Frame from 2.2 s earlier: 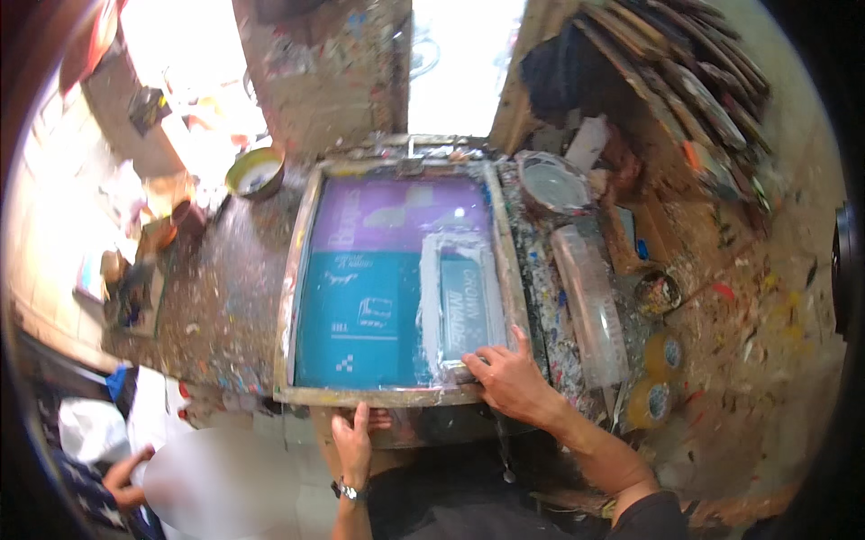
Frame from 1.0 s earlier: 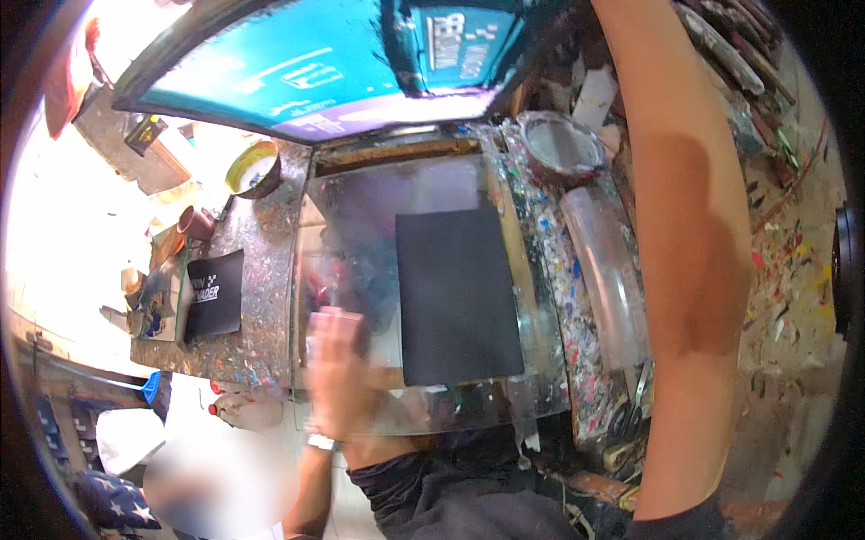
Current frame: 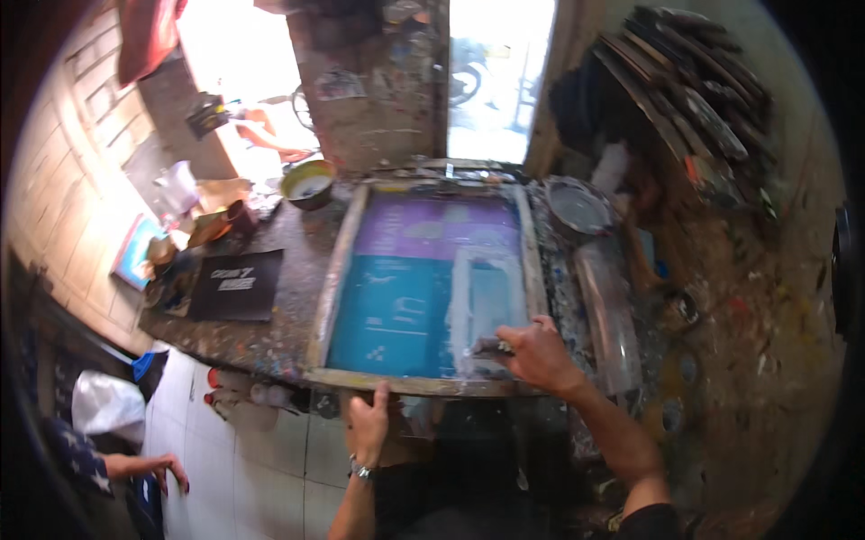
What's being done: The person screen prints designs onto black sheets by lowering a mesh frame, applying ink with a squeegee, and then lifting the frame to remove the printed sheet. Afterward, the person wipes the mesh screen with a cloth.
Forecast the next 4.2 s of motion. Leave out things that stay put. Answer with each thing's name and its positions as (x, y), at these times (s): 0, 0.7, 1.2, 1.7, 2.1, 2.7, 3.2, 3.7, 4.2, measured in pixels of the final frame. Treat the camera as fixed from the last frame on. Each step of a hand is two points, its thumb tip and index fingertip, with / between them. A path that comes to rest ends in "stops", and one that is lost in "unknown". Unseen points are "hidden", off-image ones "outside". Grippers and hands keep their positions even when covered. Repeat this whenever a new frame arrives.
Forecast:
wooden screen printing frame with teal and purple mesh: (430, 283) (440, 287) (451, 281) (450, 282) (464, 225) (437, 105) (477, 107) (469, 133) (455, 175)
small ink-stained squeegee: (492, 348) (503, 326) (505, 245) (493, 366) (538, 239) (558, 21) (547, 48) (533, 80) (517, 118)
black sheet: (491, 323) (491, 323) (491, 323) (491, 323) (491, 323) (392, 357) (244, 295) (253, 284) (253, 284)
left hand: (384, 384)/(371, 400) (387, 394)/(393, 407) (389, 386)/(391, 398) (377, 386)/(376, 389) (346, 305)/(315, 281) (333, 366)/(330, 366) (231, 344)/(221, 352) (458, 404)/(456, 364) (437, 373)/(423, 330)
right hand: (496, 369)/(509, 357) (515, 326)/(515, 317) (508, 253)/(516, 243) (511, 377)/(502, 366) (509, 245)/(556, 240) (537, 18)/(556, 27) (588, 25)/(597, 35) unknown

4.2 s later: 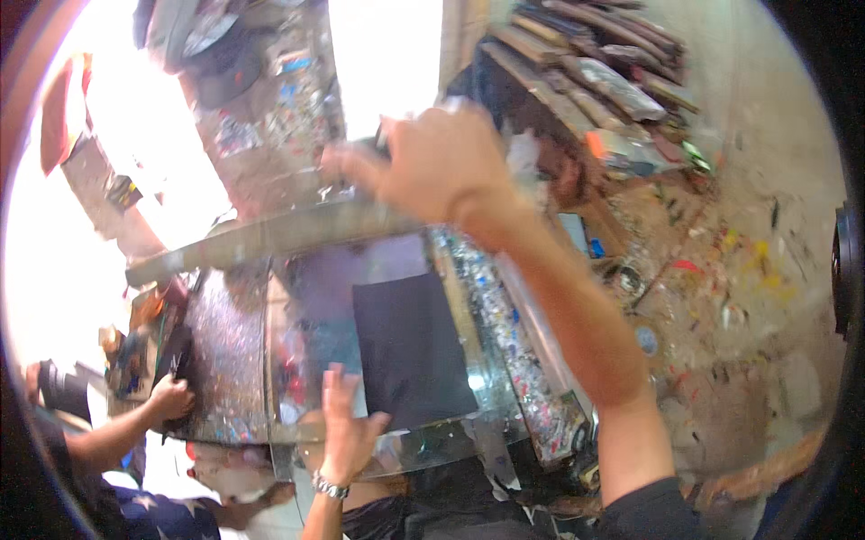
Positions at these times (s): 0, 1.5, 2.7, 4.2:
wooden screen printing frame with teal and purple mesh: (318, 227) (363, 320) (366, 319) (330, 158)
small ink-stained squeegee: (368, 148) (409, 321) (421, 317) hidden
black sheet: (412, 348) hidden hidden (187, 360)
left hand: (375, 412)/(349, 375) (331, 436)/(338, 448) (330, 439)/(340, 446) (175, 397)/(155, 392)
right hand: (348, 166)/(408, 155) (422, 321)/(413, 317) (439, 316)/(428, 309) (344, 49)/(391, 28)

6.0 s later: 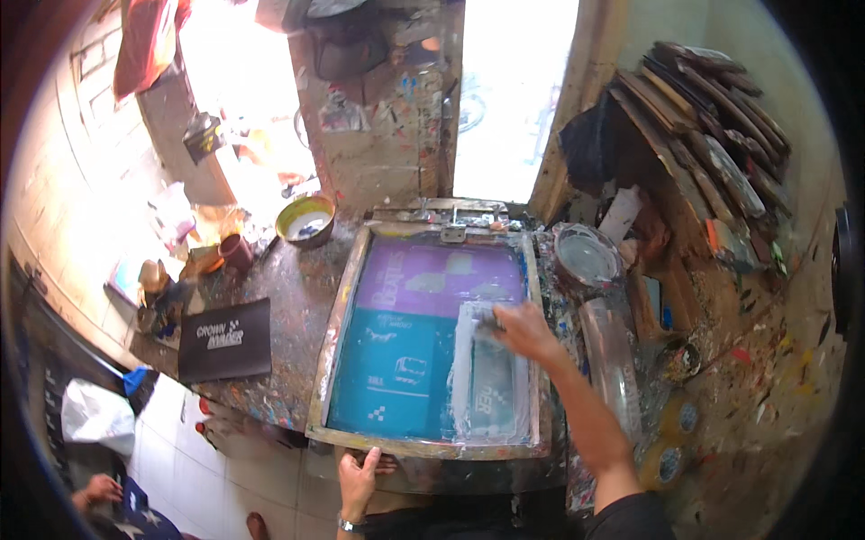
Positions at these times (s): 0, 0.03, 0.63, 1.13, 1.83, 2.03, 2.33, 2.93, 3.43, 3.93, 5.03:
wooden screen printing frame with teal and purple mesh: (432, 335) (430, 337) (435, 334) (431, 337) (447, 209) (468, 196) (467, 177) (436, 194) (432, 343) stops
small ink-stained squeegee: (492, 321) (486, 339) (491, 305) (489, 429) (562, 146) (560, 142) (557, 137) (550, 127) (492, 418) (491, 304) (484, 429)
black sheet: hidden hidden hidden hidden (447, 385) (269, 370) (252, 353) (252, 353) (252, 353) hidden hidden
left hand: (375, 448)/(376, 451) (375, 449)/(376, 452) (372, 446)/(376, 449) (368, 444)/(370, 443) (387, 361)/(378, 352) (213, 373)/(200, 371) (446, 434)/(442, 393) (465, 442)/(454, 395) (397, 450)/(399, 459) stops
right hand: (492, 336)/(497, 325) (491, 349)/(497, 339) (497, 315)/(499, 300) (504, 438)/(499, 420) (557, 150)/(558, 142) (545, 103)/(588, 125) (542, 67)/(567, 73) (522, 125)/(572, 133) (498, 428)/(503, 415) (496, 312)/(501, 297) (499, 440)/(499, 426)

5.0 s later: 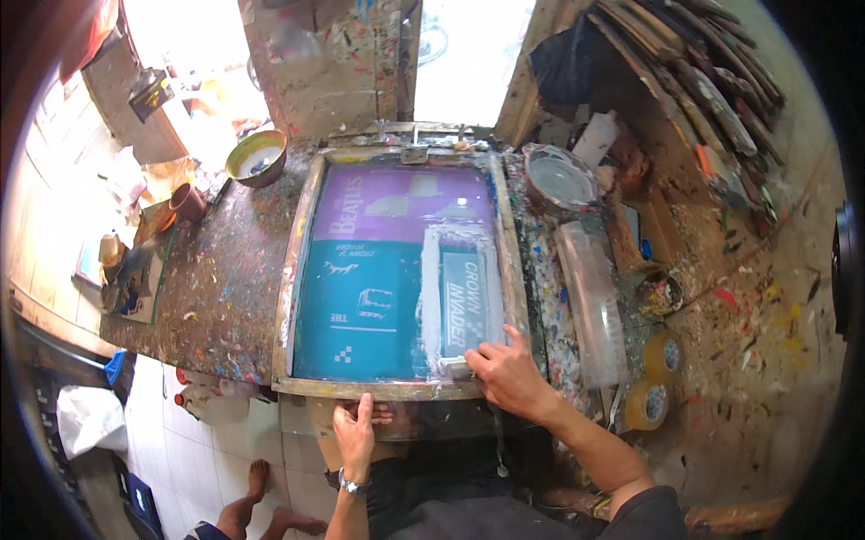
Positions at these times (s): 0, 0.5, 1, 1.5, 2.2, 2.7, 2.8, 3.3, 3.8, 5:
wooden screen printing frame with teal and purple mesh: (400, 267) (360, 197) (406, 68) (422, 70) (369, 257) (398, 269) (397, 265) (383, 282) (393, 268) (400, 270)
small ink-stained squeegee: (459, 366) (512, 156) hidden hidden (486, 317) (469, 294) (462, 232) (463, 235) (460, 271) (467, 360)
black sheet: (460, 313) (460, 313) (254, 334) (197, 308) stops
left hand: (365, 393)/(366, 402) (371, 278)/(321, 254) (191, 344)/(177, 342) (437, 388)/(432, 346) (356, 361)/(334, 346) (367, 394)/(352, 398) (369, 391)/(355, 401) (366, 391)/(367, 404) (359, 391)/(369, 401) (353, 399)/(360, 405)
right hand: (476, 377)/(475, 362) (475, 169)/(539, 146) outside outside (465, 315)/(511, 292) (475, 297)/(477, 285) (466, 243)/(471, 232) (474, 240)/(472, 224) (466, 276)/(465, 264) (492, 362)/(476, 350)

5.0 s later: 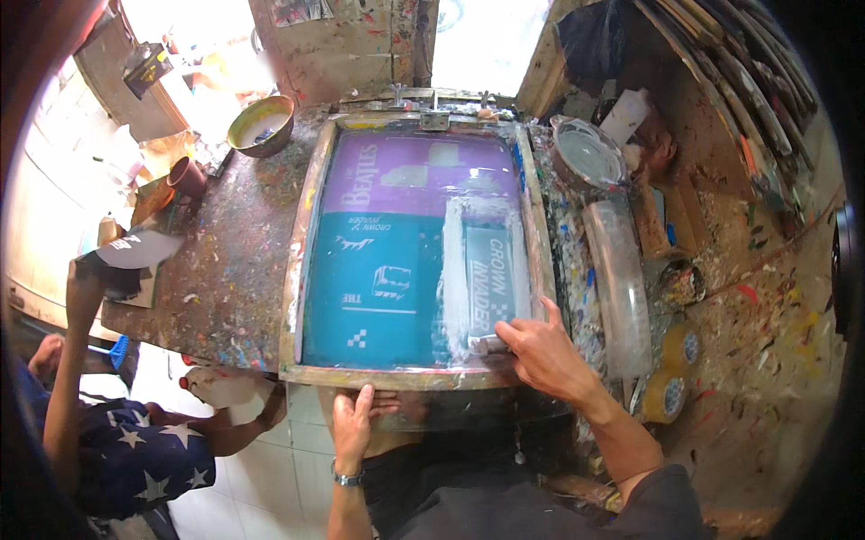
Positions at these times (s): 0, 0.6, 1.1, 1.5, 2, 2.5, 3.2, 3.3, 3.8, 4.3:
wooden screen printing frame with teal and purple mesh: (419, 246) (388, 169) (446, 38) (460, 91) (425, 235) (418, 241) (425, 243) (423, 244) (417, 243) (412, 239)
small ink-stained squeegee: (489, 344) (610, 178) outside (620, 46) (511, 335) (509, 305) (555, 312) (561, 300) (515, 335) (483, 310)
black sheet: (498, 290) (498, 290) (392, 314) (141, 390) (141, 390) (141, 390) (141, 390) (141, 390) hidden hidden
left hand: (366, 385)/(373, 389) (374, 266)/(330, 242) (345, 278)/(331, 256) (306, 256)/(247, 226) (398, 368)/(393, 376) (379, 375)/(374, 376) (368, 384)/(362, 406) (377, 379)/(378, 399) (382, 382)/(366, 386) (385, 379)/(368, 379)
right hand: (516, 347)/(499, 334) (565, 188)/(624, 174) outside (612, 49)/(641, 35) (526, 331)/(536, 305) (503, 312)/(500, 306) (578, 292)/(559, 291) (594, 285)/(575, 280) (509, 342)/(519, 321) (478, 314)/(488, 296)

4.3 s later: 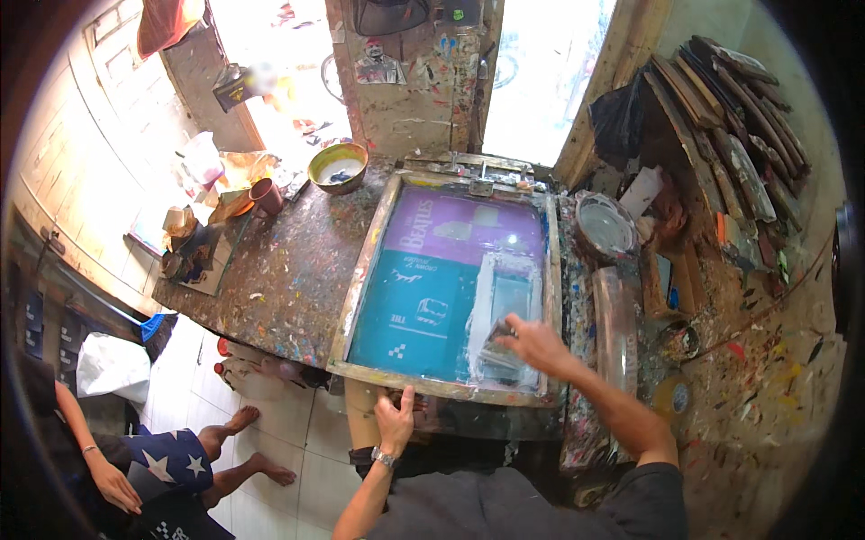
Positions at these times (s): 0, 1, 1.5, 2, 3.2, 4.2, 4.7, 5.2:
small ink-stained squeegee: (501, 343) (540, 357) (602, 338) (532, 303) (371, 320) (393, 323) (408, 323) (400, 304)
ink-covered spoon: hidden hidden hidden hidden (562, 243) (472, 299) (469, 297) (528, 307)
left hand: (414, 387)/(399, 388) (404, 381)/(402, 396) (303, 352)/(294, 340) (407, 336)/(403, 315) (369, 345)/(359, 334) (371, 351)/(373, 328) (377, 348)/(387, 330) (373, 328)/(379, 308)
right hand: (497, 345)/(507, 333) (572, 352)/(555, 349) (624, 354)/(618, 339) (552, 329)/(553, 312) (607, 251)/(602, 257) (529, 298)/(510, 306) (524, 312)/(511, 309) (574, 320)/(559, 326)

